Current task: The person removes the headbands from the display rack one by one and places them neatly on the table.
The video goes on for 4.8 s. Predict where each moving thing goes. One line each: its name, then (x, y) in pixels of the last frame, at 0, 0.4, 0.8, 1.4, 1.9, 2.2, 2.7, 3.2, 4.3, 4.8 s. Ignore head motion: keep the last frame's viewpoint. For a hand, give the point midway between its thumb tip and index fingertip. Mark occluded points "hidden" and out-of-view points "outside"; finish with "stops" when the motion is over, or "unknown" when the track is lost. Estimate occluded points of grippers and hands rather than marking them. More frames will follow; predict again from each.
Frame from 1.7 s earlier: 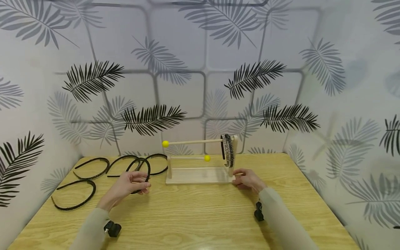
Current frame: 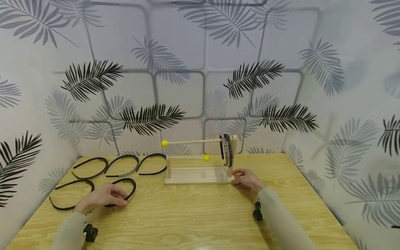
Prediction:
left hand: (135, 193) (132, 196) (129, 197) (127, 197) (134, 184) (138, 177) (151, 171) (162, 168) (181, 160) (195, 158)

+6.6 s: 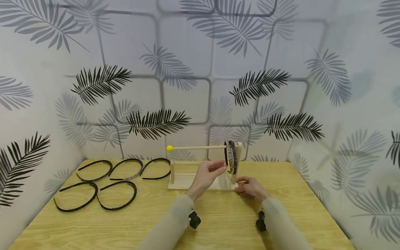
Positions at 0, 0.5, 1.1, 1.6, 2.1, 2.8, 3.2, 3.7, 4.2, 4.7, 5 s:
silver rhinestone headband: (229, 157) (229, 157) (229, 156) (221, 157) (209, 157) (193, 157) (182, 156) (175, 154) (168, 154) (161, 157) (163, 162)
left hand: (225, 161) (231, 159) (233, 158) (226, 155) (214, 153) (199, 149) (188, 148) (180, 147) (174, 148) (172, 153) (172, 161)

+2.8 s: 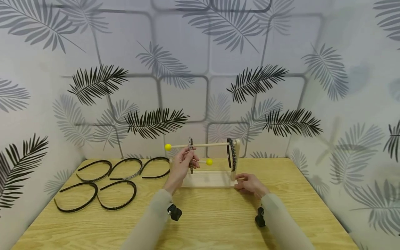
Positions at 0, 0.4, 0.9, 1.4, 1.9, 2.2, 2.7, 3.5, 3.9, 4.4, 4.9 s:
silver rhinestone headband: (191, 155) (180, 155) (173, 153) (167, 153) (160, 156) (162, 161) (162, 168) (156, 179) (155, 185) (155, 196) (156, 198)
left hand: (197, 147) (187, 147) (179, 145) (172, 147) (170, 152) (171, 160) (168, 169) (157, 181) (156, 191) (154, 204) (155, 207)

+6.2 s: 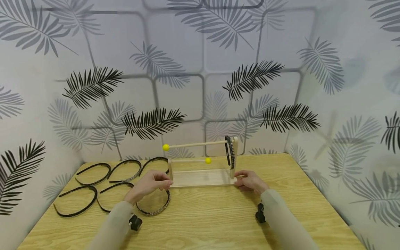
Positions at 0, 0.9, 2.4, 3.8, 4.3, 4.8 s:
black toothed headband: (229, 152) (229, 152) (229, 152) (208, 155) (197, 153) (186, 152)
left hand: (175, 178) (193, 163) (228, 157) (214, 154) (204, 153) (193, 151)

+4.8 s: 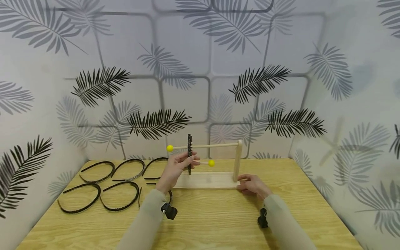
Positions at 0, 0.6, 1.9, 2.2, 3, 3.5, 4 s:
black toothed headband: (190, 153) (177, 154) (164, 153) (171, 158) (194, 190) (199, 202) (196, 203)
left hand: (197, 152) (185, 151) (178, 157) (185, 166) (200, 205) (199, 212) (196, 213)

